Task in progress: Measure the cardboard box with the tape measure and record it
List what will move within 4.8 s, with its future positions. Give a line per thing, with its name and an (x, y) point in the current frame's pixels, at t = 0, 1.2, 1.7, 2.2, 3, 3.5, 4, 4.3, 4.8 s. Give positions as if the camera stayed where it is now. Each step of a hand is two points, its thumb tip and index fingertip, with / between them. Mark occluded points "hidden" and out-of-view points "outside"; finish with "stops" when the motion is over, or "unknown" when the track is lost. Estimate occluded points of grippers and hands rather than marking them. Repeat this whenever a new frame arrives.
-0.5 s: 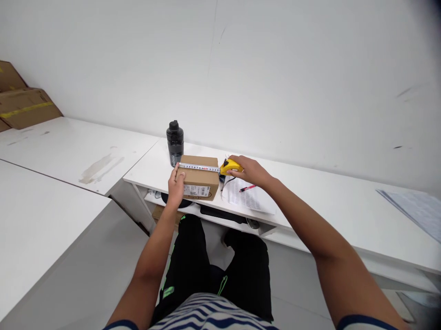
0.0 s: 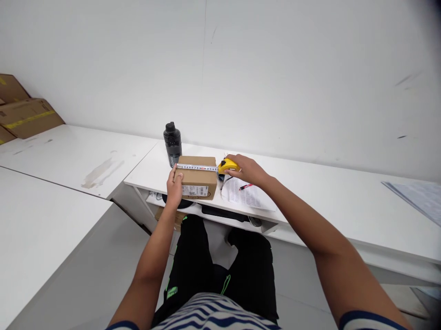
yellow tape measure: (227, 166) (180, 162) (244, 178) (244, 211) (250, 183) (248, 190) stops
red pen: (247, 186) (247, 186) (247, 186) (247, 186) (253, 208) (281, 175) (279, 175) (282, 182) (278, 179)
printed paper sheet: (247, 194) (247, 194) (247, 194) (247, 194) (251, 207) (253, 207) stops
left hand: (180, 173)/(177, 164) (180, 173)/(174, 163) (183, 171)/(171, 163) (251, 210)/(242, 206) (256, 182)/(249, 181) (252, 189)/(246, 187) stops
right hand: (225, 171)/(223, 162) (179, 168)/(177, 152) (237, 185)/(244, 171) (264, 203)/(253, 195) (266, 209)/(261, 209) (270, 168)/(264, 177) (263, 173)/(268, 182) (263, 173)/(264, 179) (263, 175)/(266, 183)

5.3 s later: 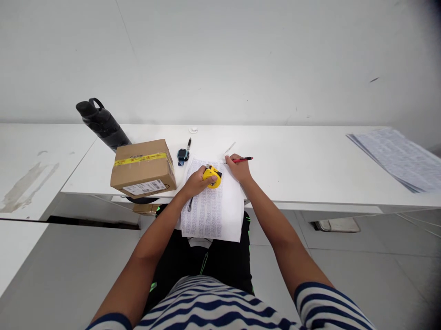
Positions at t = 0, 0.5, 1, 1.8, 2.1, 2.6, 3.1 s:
yellow tape measure: (212, 178) (212, 177) (212, 176) (213, 177) (213, 177) (205, 207) (150, 228)
red pen: (240, 159) (240, 160) (240, 160) (243, 158) (242, 158) (221, 175) (199, 202)
left hand: (217, 176)/(210, 176) (217, 176)/(209, 176) (217, 176)/(208, 176) (217, 176)/(208, 177) (217, 177)/(209, 177) (211, 223)/(206, 198) (128, 257)/(146, 208)
right hand: (226, 156)/(231, 165) (227, 156)/(232, 165) (228, 157)/(235, 165) (230, 155)/(236, 164) (229, 156)/(236, 165) (226, 166)/(220, 163) (156, 261)/(156, 209)

